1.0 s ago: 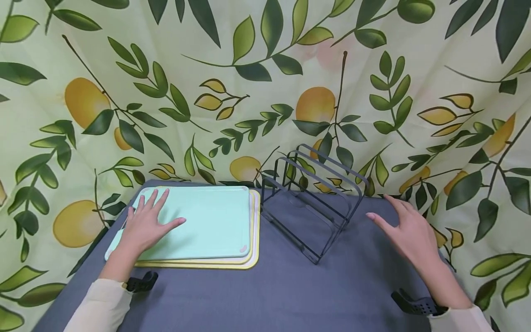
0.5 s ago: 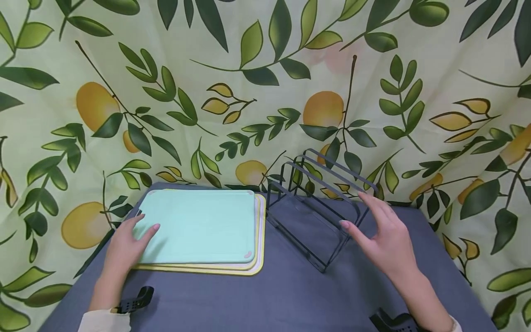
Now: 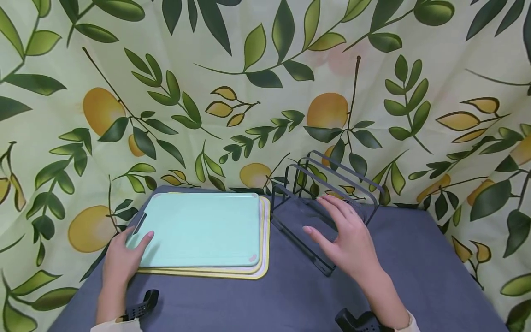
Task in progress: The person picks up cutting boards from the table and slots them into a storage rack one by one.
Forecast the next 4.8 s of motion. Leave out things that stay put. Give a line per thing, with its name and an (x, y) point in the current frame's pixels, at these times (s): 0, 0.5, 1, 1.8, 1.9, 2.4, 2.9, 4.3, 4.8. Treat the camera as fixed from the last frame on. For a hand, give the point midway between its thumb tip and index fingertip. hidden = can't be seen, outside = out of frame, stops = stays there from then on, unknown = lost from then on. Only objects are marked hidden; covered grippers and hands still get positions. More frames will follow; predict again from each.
left hand: (139, 232) (139, 238) (139, 240) (140, 241) (140, 241) (139, 241) (140, 241) (125, 239) (127, 241)
right hand: (314, 216) (272, 220) (249, 219) (252, 229) (256, 230) stops

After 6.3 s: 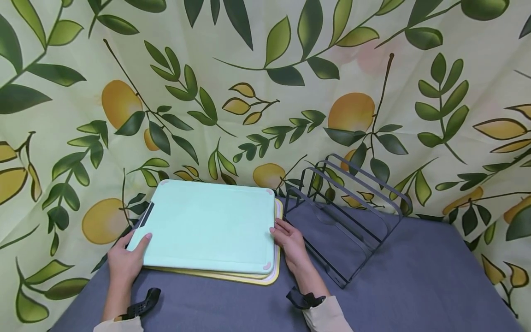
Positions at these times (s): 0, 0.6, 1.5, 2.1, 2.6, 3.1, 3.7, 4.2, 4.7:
mint green cutting board: (210, 225) (210, 225) (210, 223) (212, 221) (214, 218) (214, 216) (214, 215) (213, 213) (210, 212)
left hand: (138, 235) (136, 234) (138, 232) (142, 230) (144, 227) (147, 226) stops

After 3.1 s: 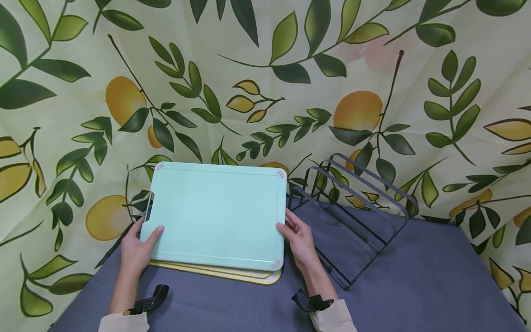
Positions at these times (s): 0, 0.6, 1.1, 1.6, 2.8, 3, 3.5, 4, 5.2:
mint green cutting board: (217, 215) (217, 213) (216, 211) (213, 210) (211, 214) (211, 213) (213, 214) (216, 205) (255, 172)
left hand: (150, 223) (151, 223) (152, 221) (152, 222) (152, 217) (151, 217) (152, 216) (154, 205) (185, 164)
right hand: (282, 216) (284, 216) (285, 215) (284, 216) (286, 221) (285, 221) (286, 222) (292, 220) (340, 195)

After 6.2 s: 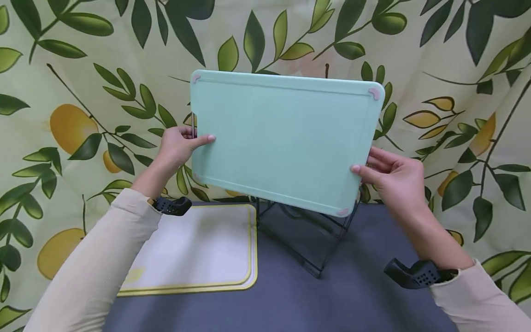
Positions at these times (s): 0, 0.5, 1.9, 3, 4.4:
mint green cutting board: (280, 141) (316, 129) (343, 122) (338, 147) (319, 178)
left hand: (206, 137) (239, 122) (274, 111) (277, 133) (267, 167)
right hand: (361, 157) (396, 149) (418, 147) (405, 174) (384, 198)

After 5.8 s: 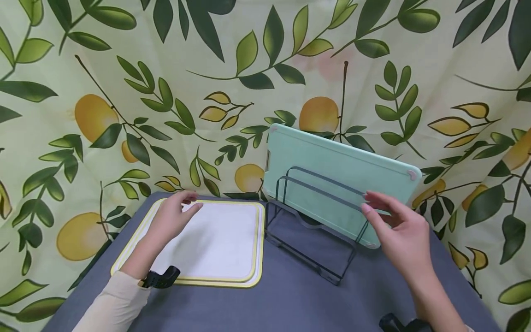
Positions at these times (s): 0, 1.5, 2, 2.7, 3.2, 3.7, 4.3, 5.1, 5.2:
left hand: (200, 199) (156, 224) (149, 227) (140, 238) (139, 238) (135, 240) (129, 238) stops
right hand: (370, 201) (252, 220) (252, 229) (254, 236) stops

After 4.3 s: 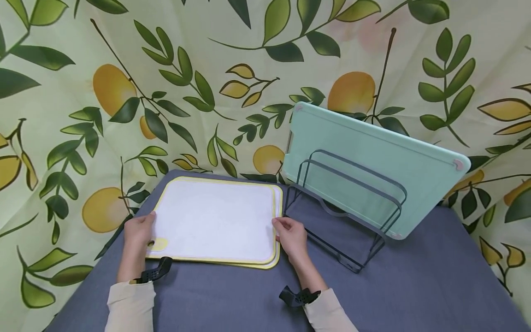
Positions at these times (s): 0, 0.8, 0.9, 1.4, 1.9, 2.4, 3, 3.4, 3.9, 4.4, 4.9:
white cutting board with yellow rim: (215, 219) (214, 219) (214, 218) (213, 217) (211, 213) (217, 201) (251, 167) (285, 158) (322, 144) (353, 125) (371, 111)
left hand: (149, 217) (148, 218) (148, 217) (147, 214) (140, 209) (145, 191) (175, 153) (208, 140) (244, 129) (264, 112) (278, 99)
right hand: (276, 221) (276, 224) (275, 224) (274, 224) (277, 222) (289, 213) (334, 186) (374, 177) (417, 166) (449, 156) (462, 150)

